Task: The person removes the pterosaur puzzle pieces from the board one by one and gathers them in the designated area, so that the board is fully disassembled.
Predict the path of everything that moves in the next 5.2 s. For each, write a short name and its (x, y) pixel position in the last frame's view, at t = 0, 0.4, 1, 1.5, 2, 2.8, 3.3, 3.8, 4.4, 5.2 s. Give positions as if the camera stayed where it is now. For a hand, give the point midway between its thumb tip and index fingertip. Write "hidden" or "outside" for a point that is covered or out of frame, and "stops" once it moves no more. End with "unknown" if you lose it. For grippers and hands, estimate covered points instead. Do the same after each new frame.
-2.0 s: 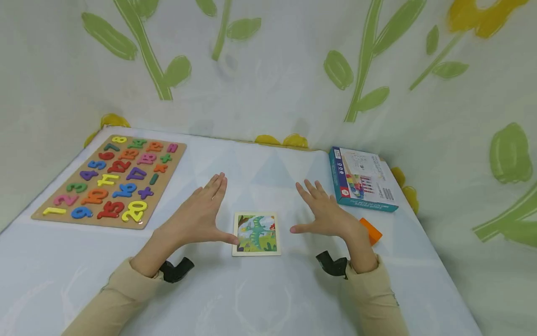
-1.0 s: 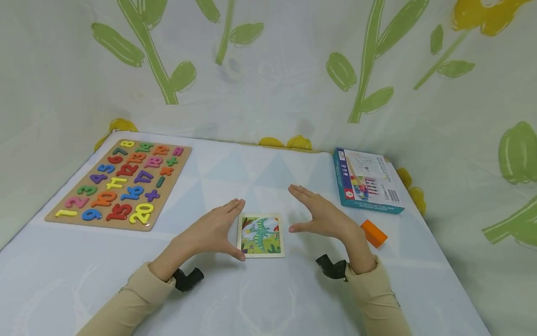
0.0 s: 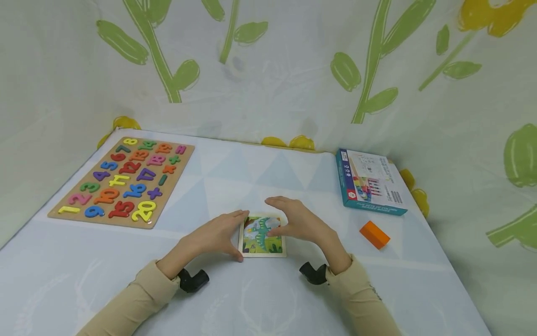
jigsaw corner piece with brown and green tree: (251, 222) (251, 222) (251, 222) (250, 222) (249, 220) (251, 220) (251, 220) (279, 214) (290, 219) (290, 224)
right hand: (265, 219) (253, 225) (246, 227) (245, 226) (244, 227) (244, 228) (247, 224) (274, 219) (286, 226) (283, 226)

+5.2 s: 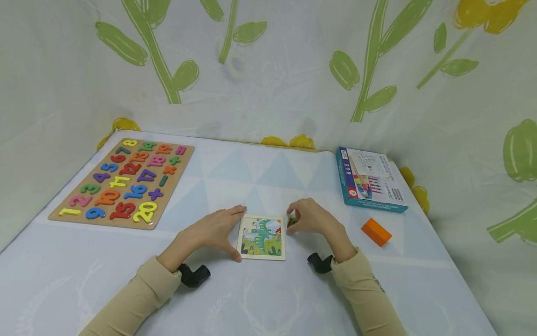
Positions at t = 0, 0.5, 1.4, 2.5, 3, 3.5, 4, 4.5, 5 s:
jigsaw edge piece with teal dinosaur head: (263, 224) (263, 224) (262, 224) (264, 225) (265, 222) (283, 214) (301, 218) (307, 223) (306, 226)
right hand: (285, 225) (259, 224) (252, 231) (254, 231) (257, 228) (277, 220) (299, 225) (307, 229) (306, 231)

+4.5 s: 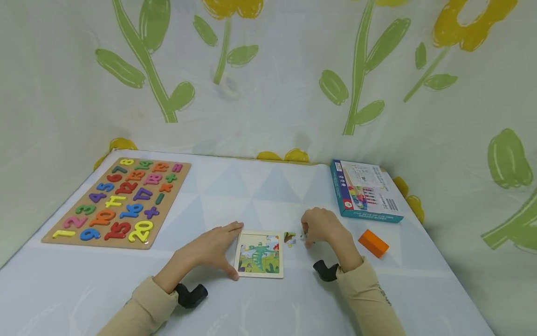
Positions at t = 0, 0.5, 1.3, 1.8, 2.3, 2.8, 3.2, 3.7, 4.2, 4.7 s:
pale blue jigsaw corner piece with red spot: (274, 241) (274, 241) (274, 241) (274, 241) (274, 241) (273, 240) (272, 239) (273, 237) (281, 233) (301, 232)
right hand: (304, 241) (304, 243) (276, 240) (267, 246) (267, 248) (267, 248) (268, 245) (269, 241) (277, 239) (296, 240)

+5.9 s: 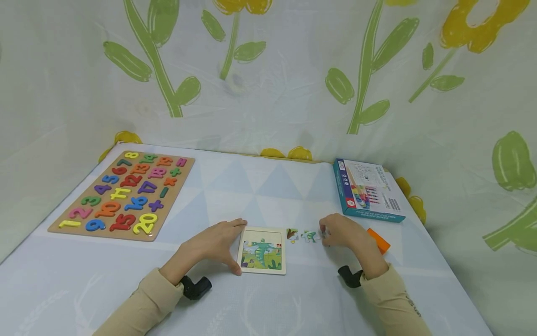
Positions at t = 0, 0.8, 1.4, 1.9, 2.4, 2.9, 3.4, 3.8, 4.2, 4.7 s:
pale blue and green jigsaw edge piece: (250, 248) (250, 248) (250, 248) (248, 247) (248, 246) (258, 240) (282, 237) (290, 240) (291, 245) (291, 247)
right hand: (320, 241) (279, 234) (248, 248) (246, 253) (246, 251) (255, 247) (276, 246) (287, 250) (286, 254) (285, 255)

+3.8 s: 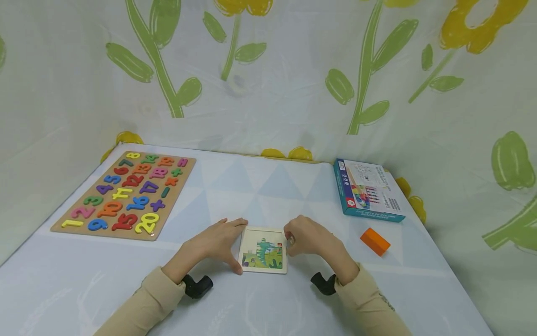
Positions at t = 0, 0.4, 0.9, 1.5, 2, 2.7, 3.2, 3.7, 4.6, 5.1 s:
jigsaw piece with teal dinosaur body: (263, 248) (263, 248) (263, 248) (263, 248) (263, 248) (263, 247) (259, 251) (262, 249) (275, 249) (282, 250)
right hand: (288, 250) (287, 253) (286, 255) (268, 247) (260, 255) (259, 255) (255, 257) (258, 255) (271, 255) (278, 257)

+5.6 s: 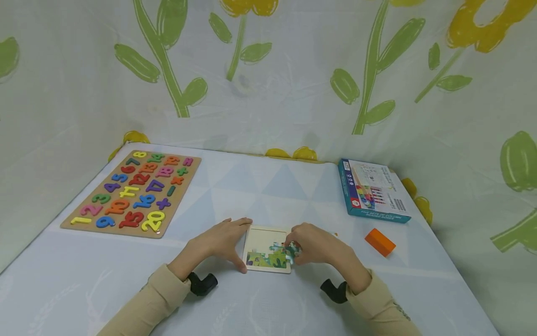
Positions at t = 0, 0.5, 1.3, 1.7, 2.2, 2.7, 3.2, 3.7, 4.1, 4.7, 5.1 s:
jigsaw piece with teal dinosaur body: (292, 251) (297, 251) (303, 252) (306, 252) (310, 253) (312, 252) (314, 252) (313, 252) (314, 252) (314, 257) (314, 257)
right hand: (289, 256) (293, 257) (299, 258) (302, 258) (307, 257) (310, 256) (311, 257) (311, 258) (312, 256) (295, 248) (284, 248)

